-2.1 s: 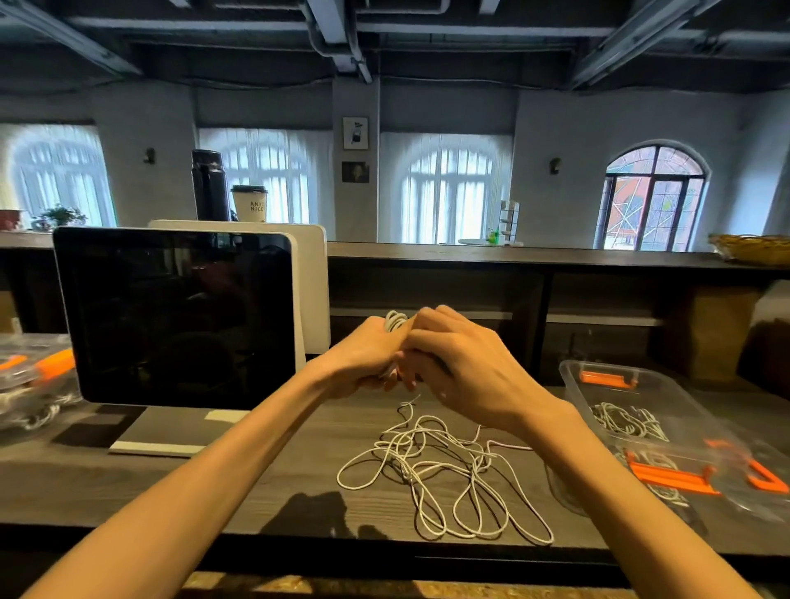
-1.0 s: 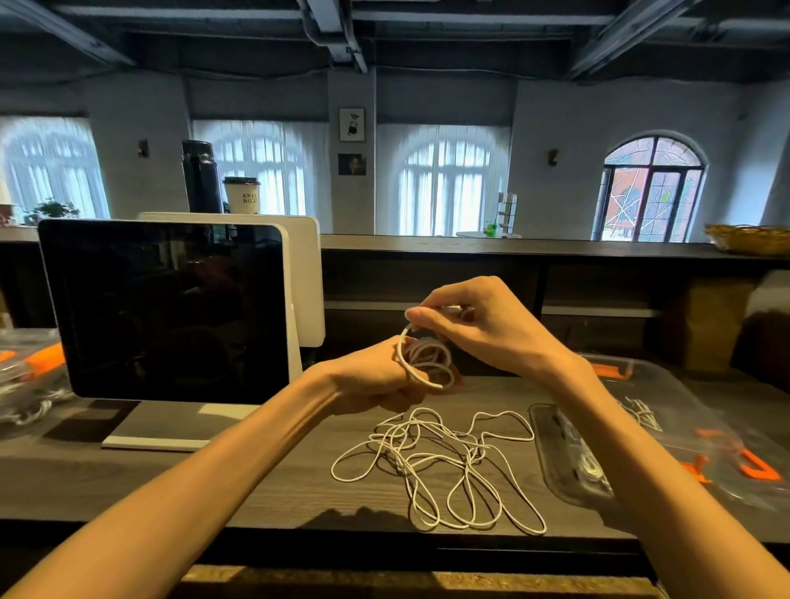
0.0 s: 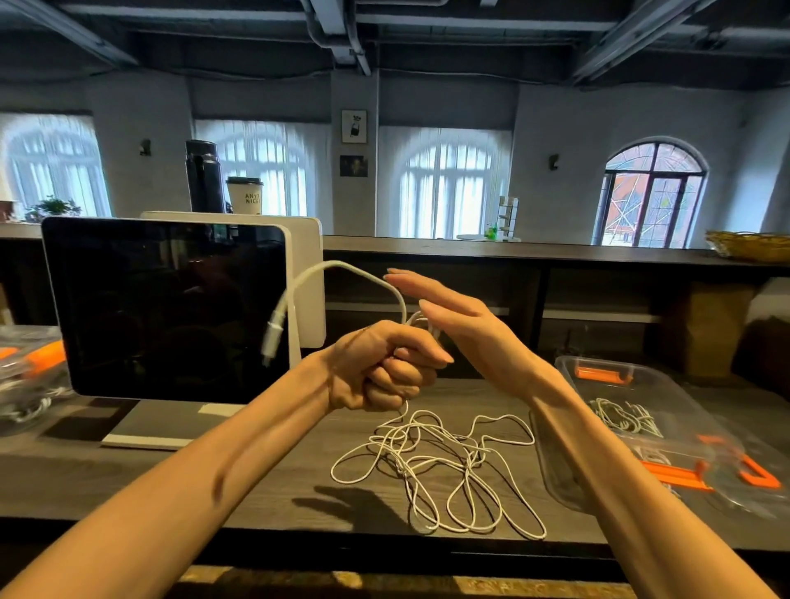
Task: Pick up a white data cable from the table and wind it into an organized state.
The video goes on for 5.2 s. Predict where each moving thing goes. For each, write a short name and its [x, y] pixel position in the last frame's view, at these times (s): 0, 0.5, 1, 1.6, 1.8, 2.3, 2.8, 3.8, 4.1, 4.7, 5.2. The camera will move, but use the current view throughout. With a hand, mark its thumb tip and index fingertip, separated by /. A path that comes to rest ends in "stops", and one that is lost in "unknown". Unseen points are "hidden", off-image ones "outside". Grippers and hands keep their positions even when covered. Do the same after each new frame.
white data cable: [410, 319] [425, 334] [404, 335] [394, 317] [402, 333] [407, 340] [385, 322] [418, 328] [407, 329] [403, 325] [410, 332]
left hand: [447, 365]/[397, 353] [455, 369]/[410, 364] [440, 386]/[430, 368] [389, 292]/[411, 325] [407, 307]/[403, 344] [419, 294]/[425, 364] [411, 304]/[406, 339] [438, 326]/[449, 326] [416, 304]/[430, 333] [418, 296]/[432, 336] [415, 303]/[428, 347]
right hand: [420, 304]/[388, 278] [406, 313]/[387, 329] [409, 316]/[407, 339] [408, 333]/[398, 345] [396, 353]/[394, 360] [411, 315]/[413, 319] [401, 354]/[405, 368] [435, 318]/[440, 319] [421, 344]/[424, 332] [431, 324]/[421, 340] [397, 334]/[401, 363]

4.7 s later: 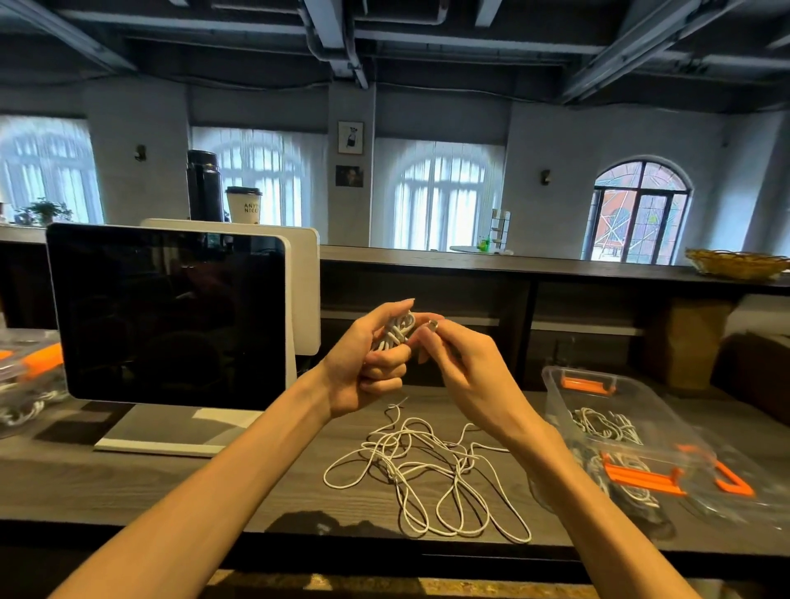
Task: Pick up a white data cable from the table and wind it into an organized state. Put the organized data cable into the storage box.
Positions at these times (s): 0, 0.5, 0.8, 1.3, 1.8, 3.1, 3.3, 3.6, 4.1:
white data cable: [397, 332] [405, 339] [400, 347] [404, 344] [428, 364] [603, 411] [583, 422] [594, 423] [594, 423]
left hand: [412, 305]/[425, 343] [409, 312]/[421, 354] [394, 307]/[415, 366] [410, 317]/[419, 359] [425, 349]/[424, 380] [577, 369]/[583, 370] [559, 373]/[566, 374] [532, 366]/[540, 369] [432, 459]/[436, 452]
right hand: [424, 332]/[414, 347] [391, 341]/[395, 369] [405, 349]/[406, 374] [415, 343]/[410, 341] [410, 331]/[406, 336] [585, 385]/[598, 388] [571, 414]/[582, 419] [553, 370]/[562, 378] [453, 509]/[472, 499]

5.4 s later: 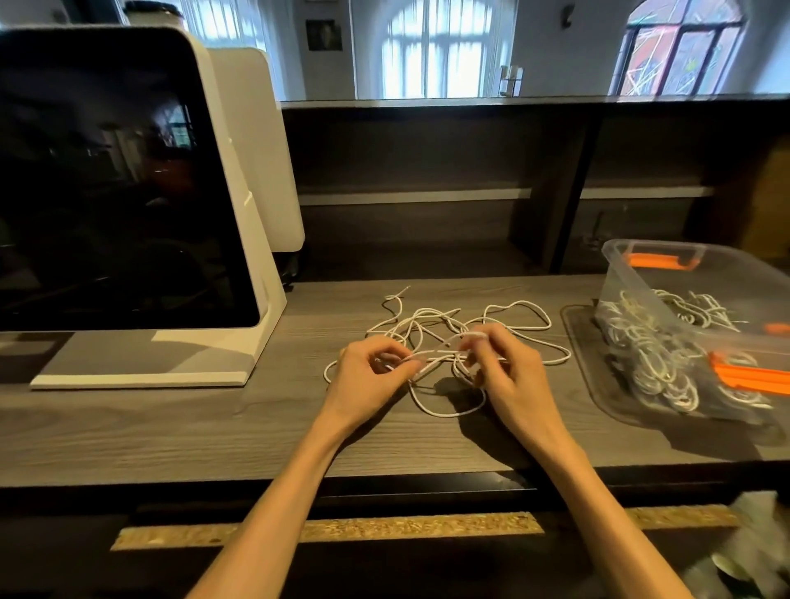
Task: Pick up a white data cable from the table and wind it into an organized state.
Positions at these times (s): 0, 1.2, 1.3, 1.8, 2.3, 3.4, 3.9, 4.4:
white data cable: [422, 346] [379, 356] [381, 354] [421, 350] [398, 296] [363, 254] [388, 262] [374, 268]
white data cable: [463, 364] [494, 344] [500, 344] [509, 403] stops
left hand: [421, 360]/[417, 362] [336, 352]/[355, 322] [347, 362]/[363, 329] [394, 344]/[396, 332] [378, 316]/[378, 350] [362, 189]/[414, 221] [377, 176]/[423, 205] [393, 170]/[420, 201]
right hand: [473, 337]/[458, 345] [386, 371]/[378, 348] [388, 362]/[385, 352] [446, 299]/[442, 264] [422, 277]/[413, 294] [383, 226]/[373, 253] [378, 243]/[371, 269] [388, 273]/[376, 274]

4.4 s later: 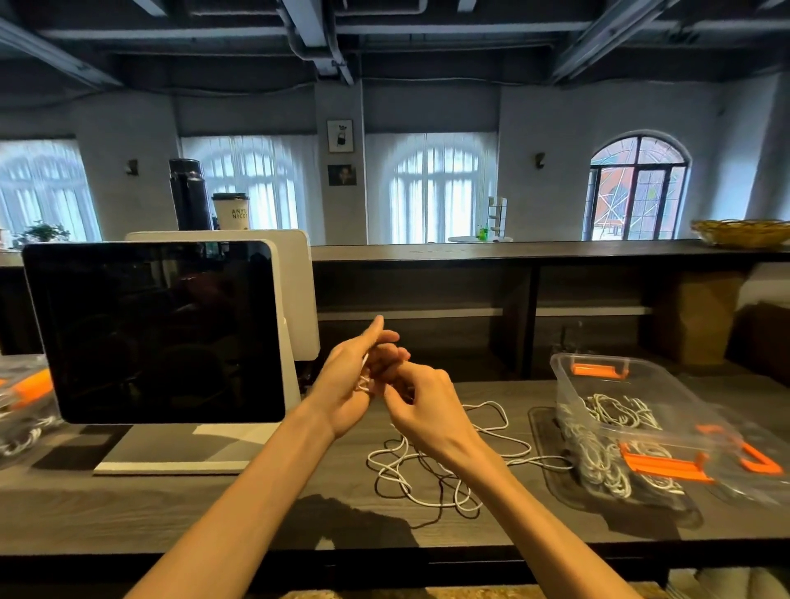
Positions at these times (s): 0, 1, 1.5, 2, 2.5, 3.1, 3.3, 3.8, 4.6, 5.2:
white data cable: [368, 380] [363, 377] [376, 393] [380, 400] [381, 379] [366, 369] [363, 371] [344, 357] [380, 353] [351, 339]
left hand: [381, 321]/[398, 337] [344, 323]/[355, 356] [397, 379]/[414, 384] [409, 362]/[423, 390] [418, 402]/[413, 405] [380, 347]/[372, 377] [393, 354]/[389, 380] [349, 321]/[357, 339] [405, 340]/[375, 382] [362, 322]/[383, 347]
right hand: [378, 383]/[370, 383] [371, 390]/[377, 415] [386, 376]/[381, 374] [393, 373]/[387, 373] [386, 375]/[393, 379] [392, 367]/[390, 378] [378, 384]/[376, 389] [403, 387]/[402, 415] [387, 337]/[389, 351] [405, 355]/[393, 360]

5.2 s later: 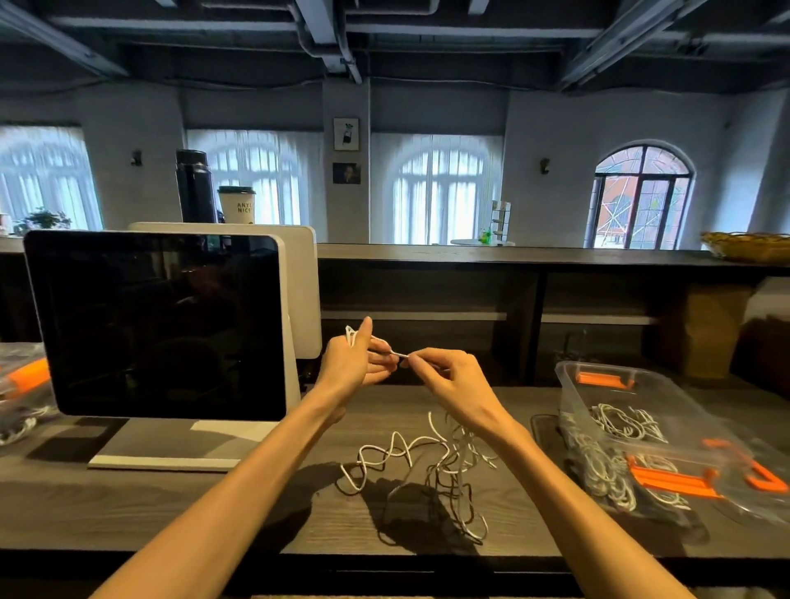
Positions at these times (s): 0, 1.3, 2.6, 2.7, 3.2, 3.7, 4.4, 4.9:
white data cable: [357, 340] [396, 369] [371, 314] [379, 320] [402, 302] [373, 265] [346, 268] [411, 322]
left hand: [369, 322]/[389, 349] [412, 310]/[412, 378] [390, 280]/[383, 318] [409, 287]/[416, 327] [425, 265]/[406, 324] [418, 249]/[387, 290] [370, 233]/[379, 268] [417, 240]/[434, 332]
right hand: [411, 358]/[399, 362] [406, 350]/[406, 346] [392, 330]/[390, 345] [389, 318]/[382, 320] [409, 279]/[412, 287] [415, 276]/[404, 298] [404, 326]/[404, 356] [416, 287]/[425, 286]

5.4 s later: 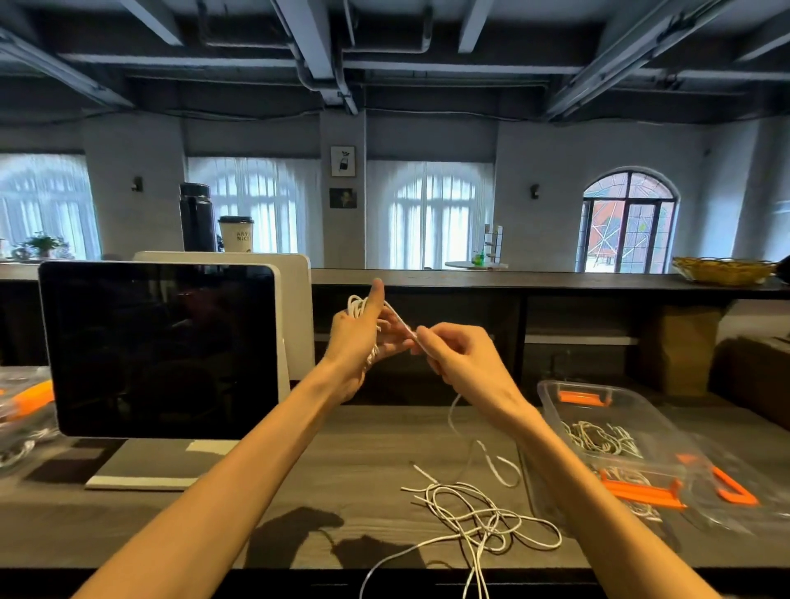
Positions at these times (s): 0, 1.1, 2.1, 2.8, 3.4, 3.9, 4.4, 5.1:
white data cable: [365, 321] [399, 361] [409, 357] [403, 378] [400, 365] [361, 338] [387, 383] [376, 349]
left hand: [382, 286]/[399, 321] [408, 304]/[409, 375] [419, 316]/[404, 379] [419, 345]/[413, 388] [411, 318]/[437, 339] [379, 310]/[384, 342] [405, 319]/[417, 389] [394, 323]/[407, 358]
right hand: [421, 329]/[413, 352] [404, 332]/[406, 333] [402, 361]/[390, 334] [399, 337]/[410, 343] [421, 340]/[430, 343] [385, 408]/[402, 424] [385, 361]/[408, 350] [408, 381]/[406, 387]

